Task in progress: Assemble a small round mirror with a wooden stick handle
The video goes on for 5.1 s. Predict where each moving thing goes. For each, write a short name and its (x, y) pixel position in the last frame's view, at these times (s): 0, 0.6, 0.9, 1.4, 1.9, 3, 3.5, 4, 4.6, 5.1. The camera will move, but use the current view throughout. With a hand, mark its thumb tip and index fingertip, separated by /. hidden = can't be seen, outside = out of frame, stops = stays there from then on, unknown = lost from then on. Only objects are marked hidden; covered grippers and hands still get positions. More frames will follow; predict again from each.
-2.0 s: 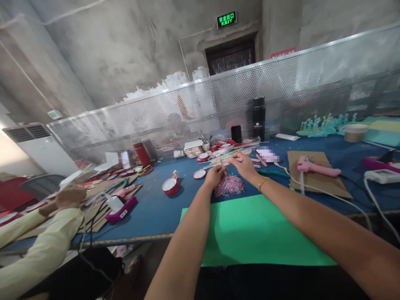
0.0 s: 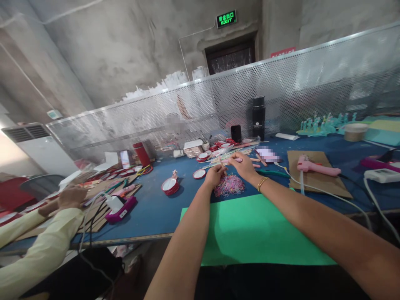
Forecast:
pink craft knife: (237, 159) (238, 158) (247, 152) (239, 159) hidden (236, 159) (232, 160) (239, 154) (235, 158) (234, 160)
thin wooden stick: (222, 165) (223, 165) (220, 166) (214, 161) (217, 163) (216, 161) (223, 161) (212, 159) stops
left hand: (227, 168)/(228, 170) (226, 168)/(228, 170) (220, 164)/(223, 167) (217, 160)/(219, 163) (220, 161)/(221, 164) (218, 160)/(219, 162) (224, 159)/(226, 166) (219, 158)/(216, 163) (218, 157)/(218, 164) (216, 156)/(217, 164)
right hand: (231, 159)/(231, 163) (232, 158)/(232, 162) (238, 150)/(238, 152) (237, 159)/(234, 156) (236, 167)/(231, 165) (232, 163)/(230, 159) (225, 165)/(225, 159) (232, 153)/(231, 156) (228, 159)/(228, 160) (227, 162)/(226, 160)

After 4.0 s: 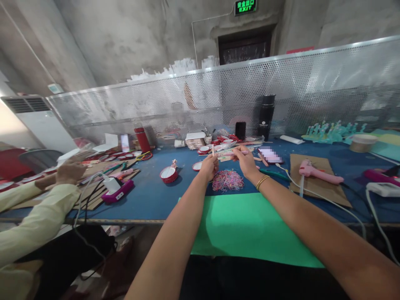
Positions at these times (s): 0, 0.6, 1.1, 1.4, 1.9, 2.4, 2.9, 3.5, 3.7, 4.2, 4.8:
pink craft knife: (242, 151) (237, 154) (235, 156) (234, 156) (235, 157) (236, 154) (247, 163) (247, 163) (247, 163) (247, 163) hidden
thin wooden stick: (213, 152) (215, 153) (214, 154) (213, 153) (214, 153) (213, 152) (212, 151) (214, 154) (214, 153) (214, 153) (224, 152)
right hand: (234, 149)/(233, 152) (230, 154)/(230, 155) (228, 157)/(227, 155) (228, 157)/(227, 156) (228, 156)/(228, 156) (227, 155)/(228, 155) (250, 151)/(248, 150) (259, 159)/(254, 158) (258, 158)/(254, 158) (257, 158)/(255, 159) (233, 152)/(233, 152)

